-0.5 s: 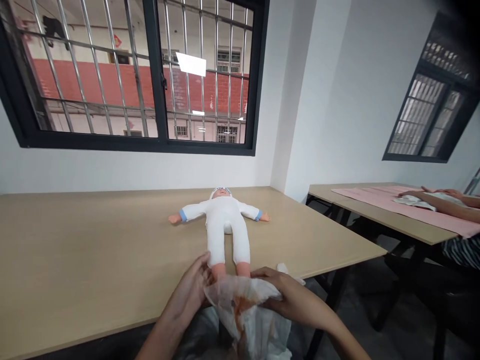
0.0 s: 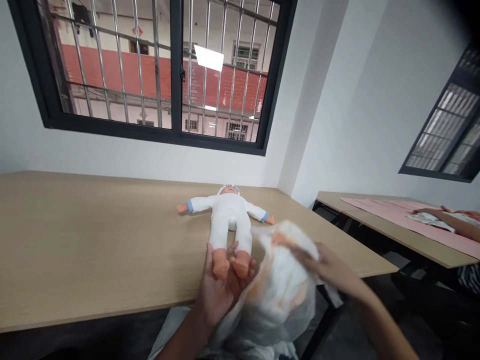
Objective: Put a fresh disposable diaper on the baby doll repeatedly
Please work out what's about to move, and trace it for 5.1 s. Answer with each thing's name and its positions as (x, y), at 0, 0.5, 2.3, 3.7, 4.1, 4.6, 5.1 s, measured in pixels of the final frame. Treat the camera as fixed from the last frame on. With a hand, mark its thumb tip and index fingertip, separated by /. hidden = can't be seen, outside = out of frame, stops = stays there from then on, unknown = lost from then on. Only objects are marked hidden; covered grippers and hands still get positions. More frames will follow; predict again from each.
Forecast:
baby doll in white suit: (229, 213) (230, 191) (234, 211) (231, 212) stops
white disposable diaper: (276, 285) (332, 217) (225, 248) (240, 252) (240, 249) (236, 224) (232, 205)
left hand: (216, 243)/(241, 246) (223, 173)/(245, 174) (236, 236)/(260, 233) (221, 246)/(228, 251) (219, 248)/(224, 254) unknown
right hand: (294, 252)/(287, 254) (327, 210)/(325, 205) (231, 251)/(231, 232) (262, 239)/(246, 231) (261, 245)/(246, 239) unknown

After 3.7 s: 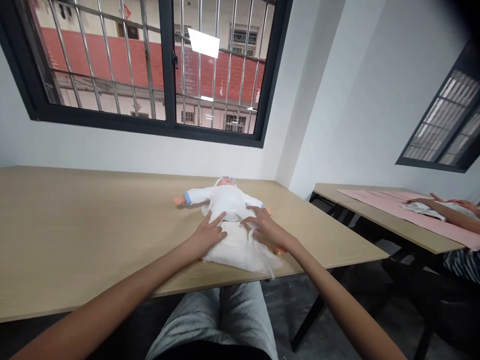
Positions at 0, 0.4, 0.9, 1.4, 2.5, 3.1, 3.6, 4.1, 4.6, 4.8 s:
white disposable diaper: (236, 243) (237, 240) (232, 216) (229, 197) stops

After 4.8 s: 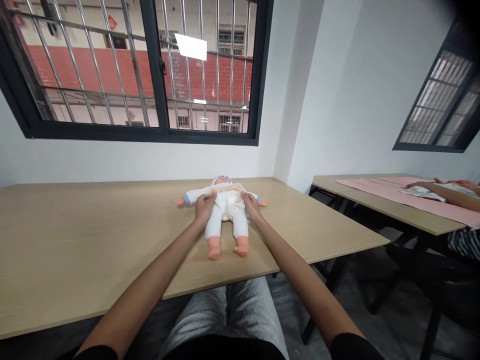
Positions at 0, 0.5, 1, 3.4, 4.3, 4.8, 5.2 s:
left hand: (217, 193)/(213, 198) (216, 191)/(211, 186) (213, 192)/(211, 187) (214, 197)/(214, 197) (211, 197)/(209, 198) unknown

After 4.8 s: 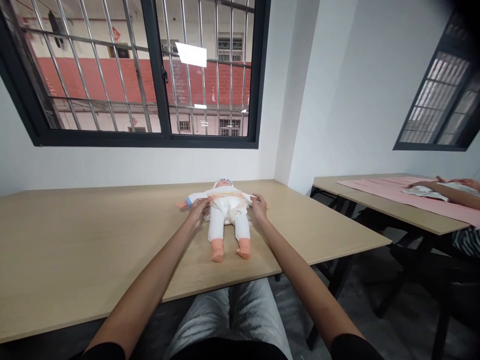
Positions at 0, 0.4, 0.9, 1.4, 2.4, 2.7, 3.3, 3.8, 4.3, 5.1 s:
right hand: (251, 197)/(252, 195) (242, 198)/(244, 194) (243, 199)/(245, 191) (248, 195)/(245, 199) (248, 194)/(245, 198) (247, 196)/(245, 198) (243, 202)/(246, 193) (243, 201)/(244, 195) (243, 201)/(245, 196) (242, 201)/(242, 199)

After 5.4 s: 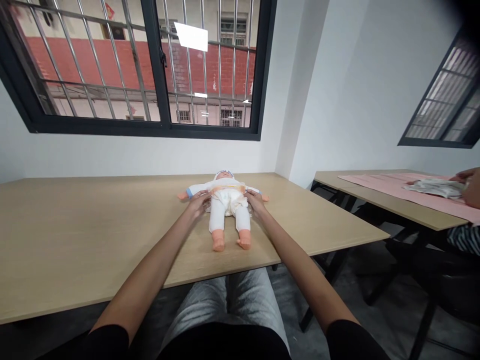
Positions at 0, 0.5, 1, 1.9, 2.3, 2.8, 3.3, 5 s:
left hand: (214, 193)/(210, 191) (212, 193)/(205, 190) (205, 187)/(201, 185) unknown
right hand: (243, 194)/(242, 191) (243, 194)/(246, 191) (251, 189)/(254, 186) (251, 205)/(252, 204) (251, 204)/(255, 203) (249, 202)/(252, 201) (254, 200)/(253, 197) unknown

